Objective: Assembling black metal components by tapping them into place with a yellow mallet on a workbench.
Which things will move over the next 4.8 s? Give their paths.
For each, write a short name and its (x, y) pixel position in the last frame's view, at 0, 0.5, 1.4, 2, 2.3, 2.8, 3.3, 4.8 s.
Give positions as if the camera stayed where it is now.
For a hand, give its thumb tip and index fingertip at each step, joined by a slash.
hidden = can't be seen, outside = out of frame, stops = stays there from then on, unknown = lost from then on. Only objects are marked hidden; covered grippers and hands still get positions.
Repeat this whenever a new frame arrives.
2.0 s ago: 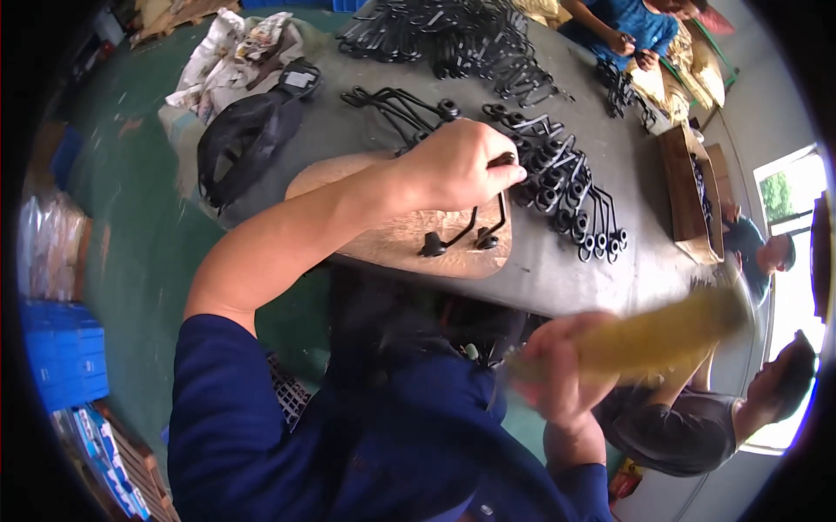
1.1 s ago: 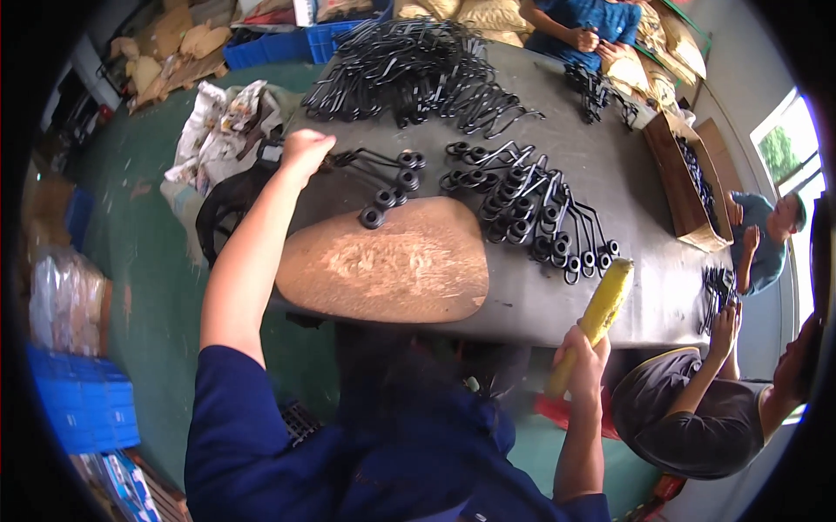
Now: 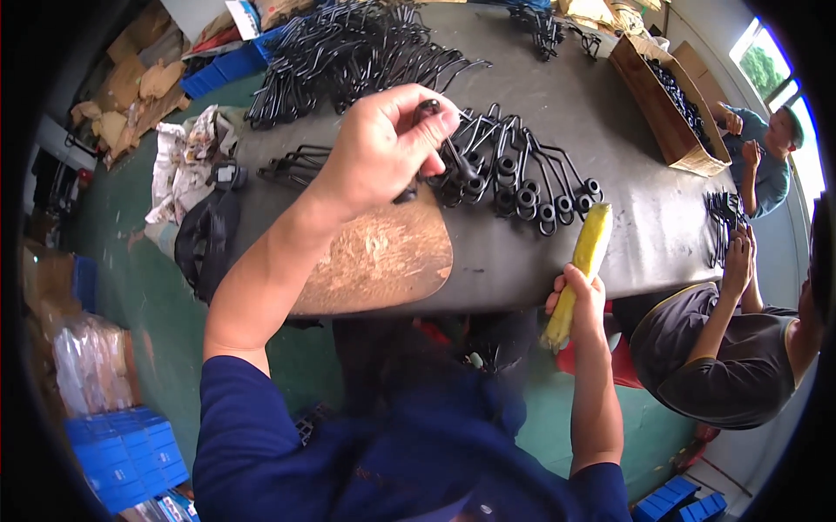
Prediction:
yellow mallet: (579, 274) (640, 299) (505, 291) (571, 275) (570, 274) (571, 276) (567, 268) (540, 274)
black wire bracket with bushings: (438, 150) (388, 247) (353, 199) (316, 165) hidden hidden hidden hidden
black wire bracket with bushings: hidden hidden hidden hidden hidden (416, 120) (373, 227) (302, 147)
left hand: (453, 124)/(454, 111) (392, 206)/(390, 209) (327, 146)/(330, 151) (280, 153)/(267, 161) (427, 108)/(423, 89) (432, 98)/(413, 73) (384, 182)/(396, 184) (253, 116)/(267, 124)
right hand: (568, 267)/(566, 273) (524, 315)/(540, 281) (487, 338)/(495, 327) (558, 276)/(558, 283) (557, 276)/(556, 285) (555, 276)/(553, 286) (547, 277)/(549, 280) (519, 295)/(525, 296)

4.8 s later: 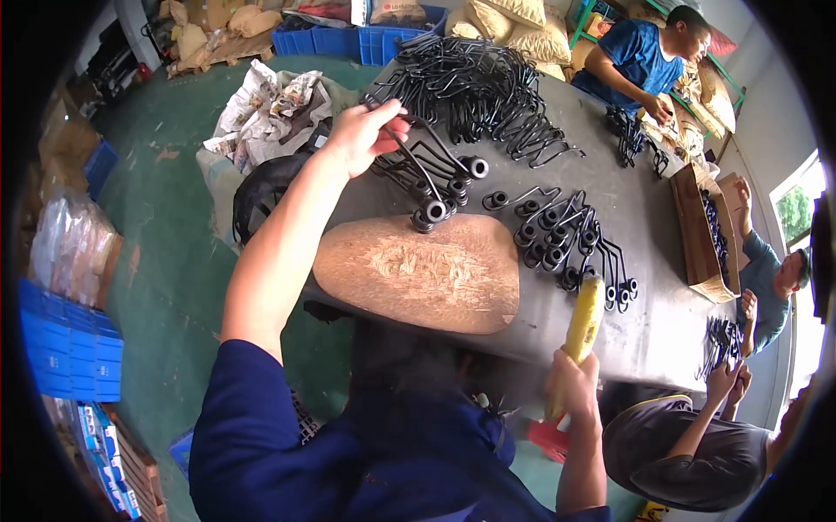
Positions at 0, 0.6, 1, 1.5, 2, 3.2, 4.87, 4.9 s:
yellow mallet: (577, 342) (582, 345) (578, 340) (583, 341) (508, 327) (593, 347) (501, 329) (508, 317)
black wire bracket with bushings: hidden hidden (578, 202) (493, 278) (469, 274) (412, 170) hidden hidden
left hand: (399, 108)/(404, 121) (526, 163)/(517, 148) (588, 201)/(575, 165) (536, 239)/(537, 237) (486, 241)/(490, 239) (383, 141)/(373, 140) (493, 212)/(487, 219) (490, 215)/(482, 221)
right hand: (556, 355)/(559, 357) (566, 347)/(563, 351) (564, 343)/(560, 349) (567, 343)/(565, 347) (501, 359)/(504, 354) (580, 346)/(577, 350) (489, 341)/(496, 341) (494, 343)/(501, 342)

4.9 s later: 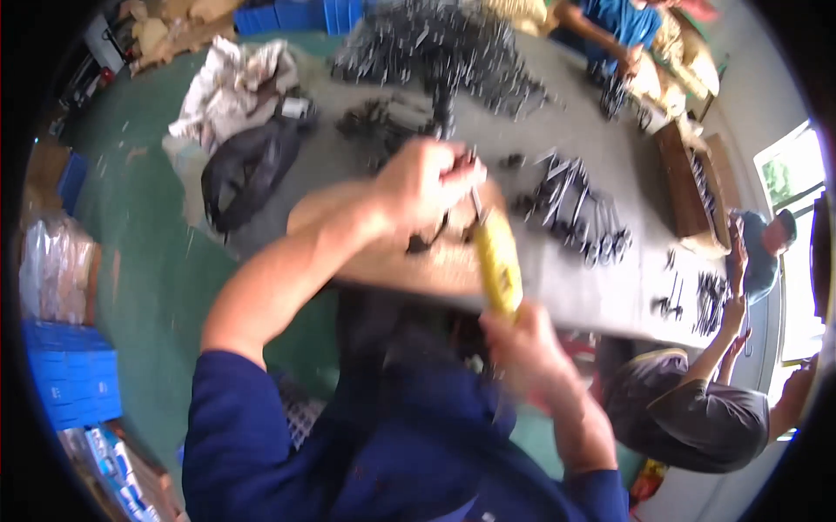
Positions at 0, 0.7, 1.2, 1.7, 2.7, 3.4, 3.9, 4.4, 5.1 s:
yellow mallet: (499, 277) (548, 293) (577, 298) (577, 300) (530, 230) (502, 288) (598, 295) (596, 299) (581, 283)
black wire bracket with bushings: (453, 211) (430, 145) (365, 140) hidden hidden hidden hidden hidden hidden
bunch of black wire brackets: (396, 124) (396, 124) (396, 124) (407, 136) (253, 442) hidden hidden hidden hidden
black wire bracket with bushings: hidden (538, 168) (538, 168) (538, 168) hidden hidden (550, 170) (535, 165) (452, 219)
left hand: (471, 166)/(463, 174) (415, 88)/(419, 106) (339, 103)/(322, 119) (364, 106)/(388, 124) (237, 444)/(243, 426) (231, 390)/(234, 390) (533, 176)/(526, 155) (557, 158)/(546, 105) (447, 169)/(456, 173)
right hand: (487, 305)/(494, 304) (527, 328)/(530, 326) (565, 302)/(561, 308) (566, 305)/(562, 307) (514, 241)/(515, 248) (483, 327)/(488, 316) (583, 297)/(582, 296) (568, 303)/(573, 296) (556, 301)/(561, 295)

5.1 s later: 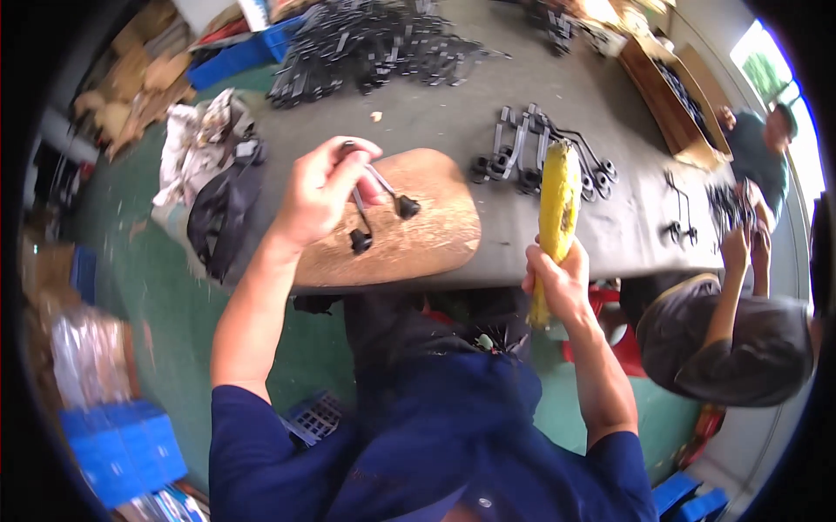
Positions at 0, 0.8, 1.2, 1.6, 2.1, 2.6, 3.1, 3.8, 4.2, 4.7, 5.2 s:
yellow mallet: (556, 224) (541, 225) (454, 282) (596, 244) (590, 242) (589, 242) (557, 251) (436, 297) (566, 230) (571, 238) (571, 240)
black wire bracket with bushings: (375, 200) (345, 198) (355, 190) (325, 152) stops
black wire bracket with bushings: hidden hidden hidden hidden (520, 148) (455, 185) (391, 206) (374, 196) (336, 129) (330, 137) (330, 137)
black wire bracket with bushings: (499, 146) (499, 146) (499, 146) (499, 146) (499, 146) (499, 146) (499, 146) (499, 146) (499, 146) (499, 146) (457, 146)
left hand: (362, 155)/(377, 156) (371, 153)/(374, 159) (362, 139)/(369, 142) (313, 108)/(295, 101) (534, 142)/(510, 114) (462, 129)/(452, 107) (408, 149)/(406, 153) (386, 128)/(385, 134) (294, 86)/(303, 94) (493, 119)/(465, 99) (479, 134)/(454, 105)
right hand: (533, 250)/(540, 243) (434, 292)/(438, 286) (465, 327)/(466, 305) (571, 253)/(574, 254) (573, 245)/(570, 254) (575, 243)/(572, 248) (495, 268)/(498, 256) (456, 336)/(469, 315) (547, 257)/(551, 254) (551, 253)/(552, 255) (553, 248)/(553, 249)

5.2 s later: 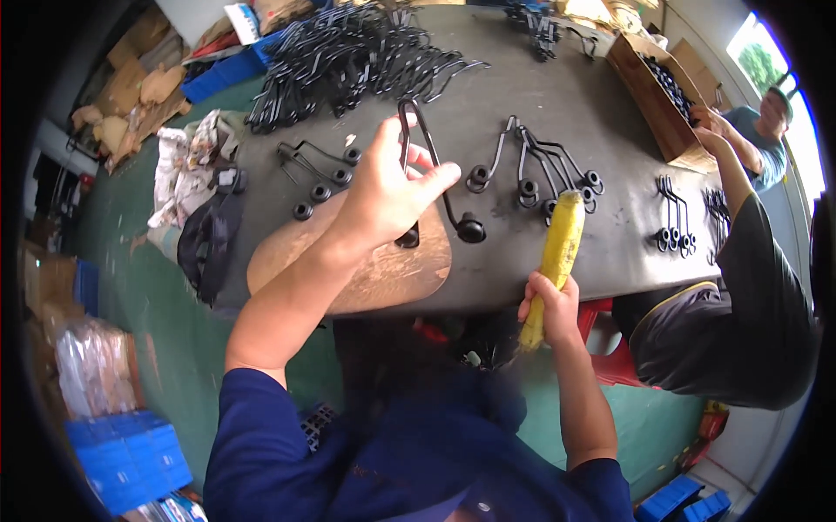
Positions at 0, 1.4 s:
yellow mallet: (554, 266) (460, 285)
black wire bracket with bushings: (428, 176) (352, 219)
left hand: (448, 166)/(423, 134) (332, 169)/(335, 166)
right hand: (534, 274)/(535, 275) (456, 340)/(460, 320)

